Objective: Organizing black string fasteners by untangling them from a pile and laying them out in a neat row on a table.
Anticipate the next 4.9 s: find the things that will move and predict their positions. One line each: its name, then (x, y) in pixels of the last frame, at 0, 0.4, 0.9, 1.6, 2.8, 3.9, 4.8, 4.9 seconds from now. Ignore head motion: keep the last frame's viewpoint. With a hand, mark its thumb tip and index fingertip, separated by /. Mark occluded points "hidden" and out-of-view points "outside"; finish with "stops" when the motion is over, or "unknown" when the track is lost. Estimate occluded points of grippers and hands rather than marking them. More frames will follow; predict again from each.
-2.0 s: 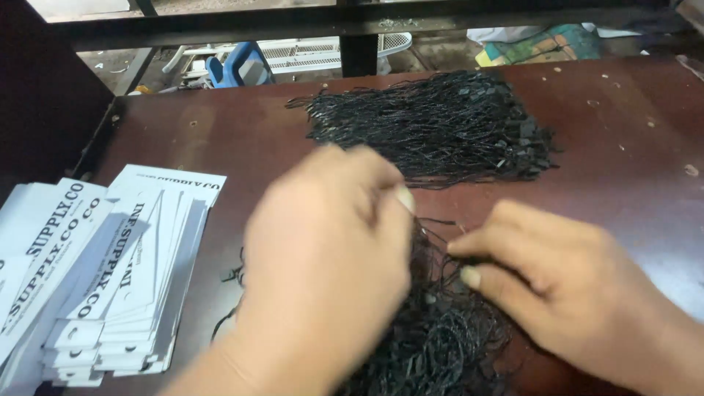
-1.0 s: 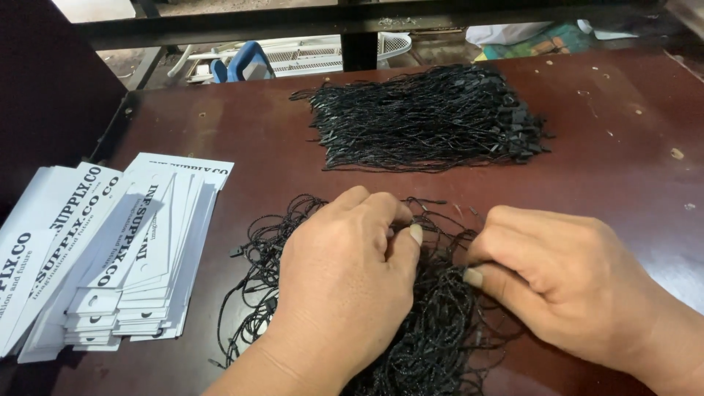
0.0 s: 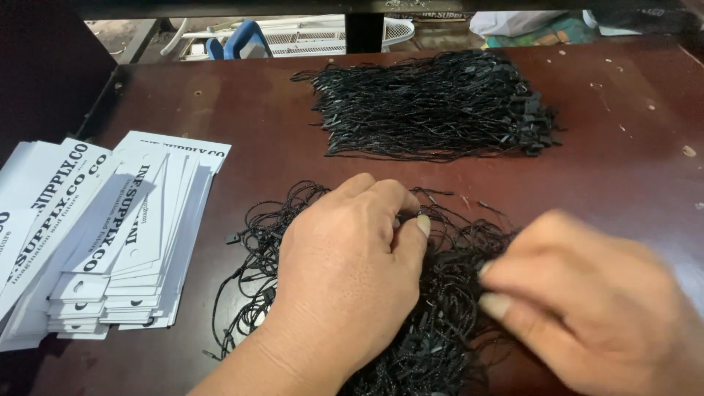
black string fastener: hidden hidden (487, 271) (500, 229) (527, 202) (597, 107) (606, 112) (596, 115)
left hand: (417, 219)/(405, 231) (419, 218)/(410, 223) (417, 220)/(413, 226) (535, 234)/(511, 216) (467, 242)/(472, 262) (421, 252)/(455, 234) (572, 150)/(581, 184) (533, 157)/(537, 206)
right hand: (486, 301)/(480, 270) (478, 286)/(460, 275) (487, 276)/(510, 281) (508, 233)/(477, 212) (578, 178)/(546, 166) unknown

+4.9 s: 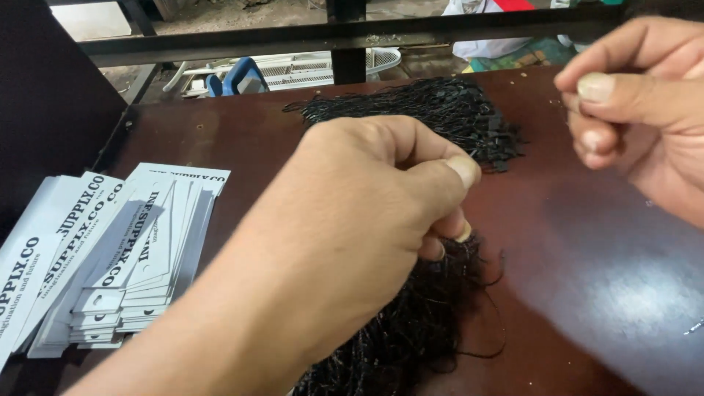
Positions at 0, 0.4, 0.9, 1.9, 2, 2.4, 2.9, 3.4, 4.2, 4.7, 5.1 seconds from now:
black string fastener: (523, 132) (490, 182) (452, 152) (408, 108) (408, 111) hidden hidden hidden hidden hidden hidden
black string fastener: hidden hidden hidden hidden hidden hidden (491, 221) (544, 177) (499, 194) (486, 206) (491, 179)
left hand: (469, 168)/(471, 204) (486, 162)/(482, 207) (347, 169)/(346, 205) (317, 123)/(325, 127) (313, 122)/(319, 124) (402, 221)/(392, 228) (396, 222)/(393, 234) (487, 204)/(450, 158) (444, 215)/(453, 239) (344, 201)/(340, 208) (457, 182)/(465, 212)
right hand: (571, 96)/(565, 91) (493, 185)/(484, 214) (570, 121)/(553, 116) (493, 96)/(490, 91) (503, 95)/(499, 84) (460, 262)/(454, 250) (525, 206)/(510, 184) (596, 122)/(581, 97) (565, 170)/(543, 147) (558, 195)/(541, 194) (517, 150)/(517, 140)

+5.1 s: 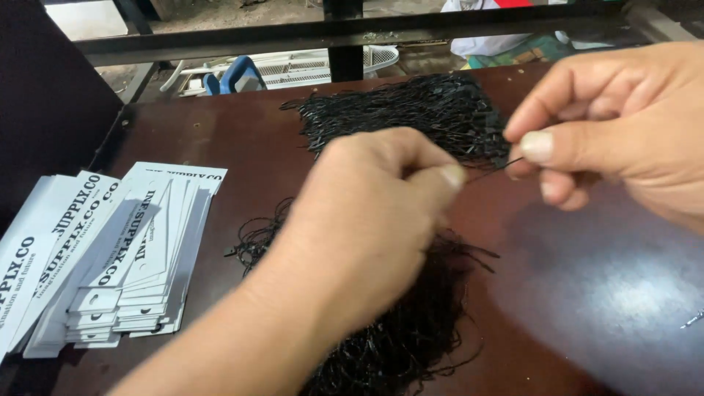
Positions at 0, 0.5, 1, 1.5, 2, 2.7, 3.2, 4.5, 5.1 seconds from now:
black string fastener: (487, 173) (423, 115) (409, 72) (409, 86) hidden hidden hidden hidden hidden
black string fastener: hidden hidden hidden hidden hidden (474, 298) (475, 242) (462, 198) (447, 191)
left hand: (453, 175)/(461, 205) (318, 132)/(318, 149) (314, 84)/(316, 95) (315, 105)/(320, 107) (394, 233)/(384, 234) (379, 223)/(370, 244) (396, 212)/(384, 219) (465, 202)/(450, 209) (414, 184)/(413, 178)
right hand: (514, 144)/(514, 134) (530, 88)/(515, 102) (496, 53)/(497, 50) (494, 61)/(490, 58) (453, 246)/(448, 251) (449, 285)/(422, 261) (471, 242)/(469, 247) (460, 185)/(466, 189) (475, 195)/(453, 186)

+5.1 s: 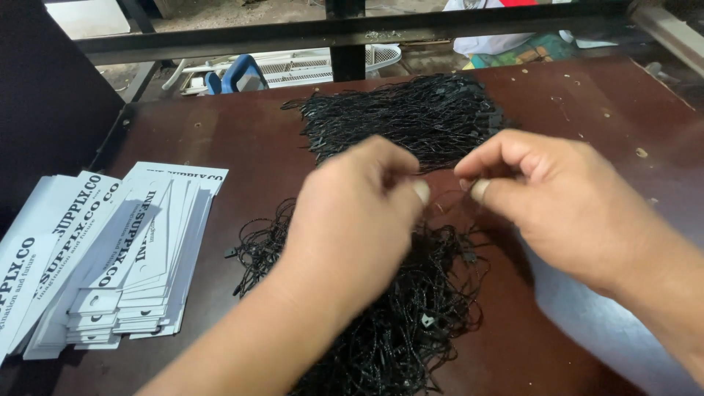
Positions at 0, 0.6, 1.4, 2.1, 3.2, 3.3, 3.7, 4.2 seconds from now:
black string fastener: (449, 195) (447, 219) (495, 254) (480, 217) (487, 175) (503, 154) (449, 153) (418, 84)
left hand: (416, 188)/(414, 181) (396, 223)/(393, 232) (397, 211)/(398, 224) (479, 227)/(473, 230) (479, 169)/(464, 194) (480, 189)/(477, 204) (349, 168)/(351, 186) (321, 98)/(317, 111)
right hand: (478, 199)/(456, 189) (484, 232)/(477, 216) (522, 215)/(521, 231) (480, 197)/(488, 205) (488, 152)/(496, 164) (532, 109)/(536, 124) (557, 130)/(558, 139) (509, 68)/(514, 74)

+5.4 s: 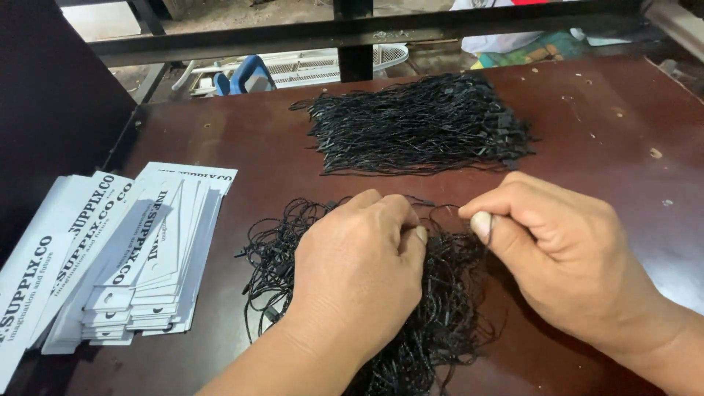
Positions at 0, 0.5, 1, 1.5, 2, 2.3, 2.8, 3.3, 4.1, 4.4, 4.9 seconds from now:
black string fastener: (453, 211) (487, 204) (471, 177) (477, 197) (486, 189) (516, 197) (507, 195) (501, 170) (529, 203) (522, 200) (492, 183)
left hand: (413, 229)/(402, 244) (441, 211)/(417, 197) (423, 206)/(424, 228) (376, 222)/(382, 237) (498, 197)/(464, 149) (464, 211)/(470, 236) (483, 185)/(481, 211) (455, 173)/(453, 202) (377, 245)/(397, 253) (463, 204)/(443, 150) (492, 186)/(467, 222)
right hand: (482, 219)/(462, 217) (528, 172)/(524, 158) (549, 118)/(540, 106) (548, 172)/(557, 176) (485, 185)/(484, 184) (550, 128)/(543, 117) (513, 152)/(510, 137) (552, 144)/(544, 161) (591, 140)/(592, 151) (543, 148)/(547, 144) (495, 148)/(508, 166)

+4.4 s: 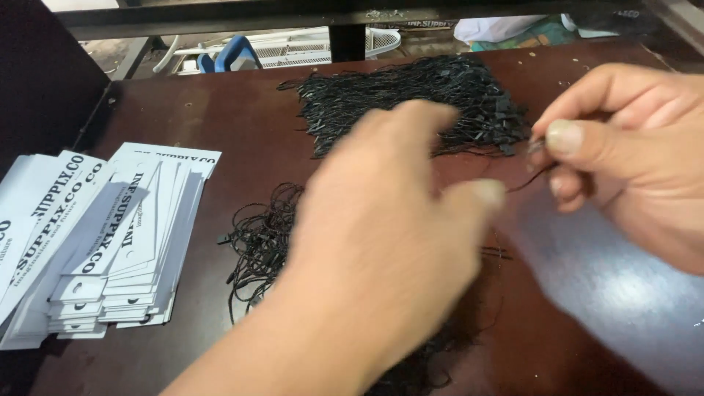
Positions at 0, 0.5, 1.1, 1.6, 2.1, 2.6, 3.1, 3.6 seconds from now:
black string fastener: (523, 185) (496, 165) (487, 170) (480, 168) (464, 122) (424, 102) (404, 117) (412, 104)
left hand: (466, 186)/(443, 130) (497, 168)/(472, 206) (476, 151)/(478, 186) (468, 160)/(468, 183) (361, 155)/(361, 167) (415, 85)/(420, 98) (300, 108)/(319, 116) (298, 107)/(307, 121)
right hand: (547, 130)/(550, 127) (498, 128)/(512, 148) (480, 162)/(473, 157) (477, 176)/(480, 192) (570, 85)/(569, 76) (415, 125)/(412, 142) (504, 118)/(485, 121) (517, 83)/(509, 82)

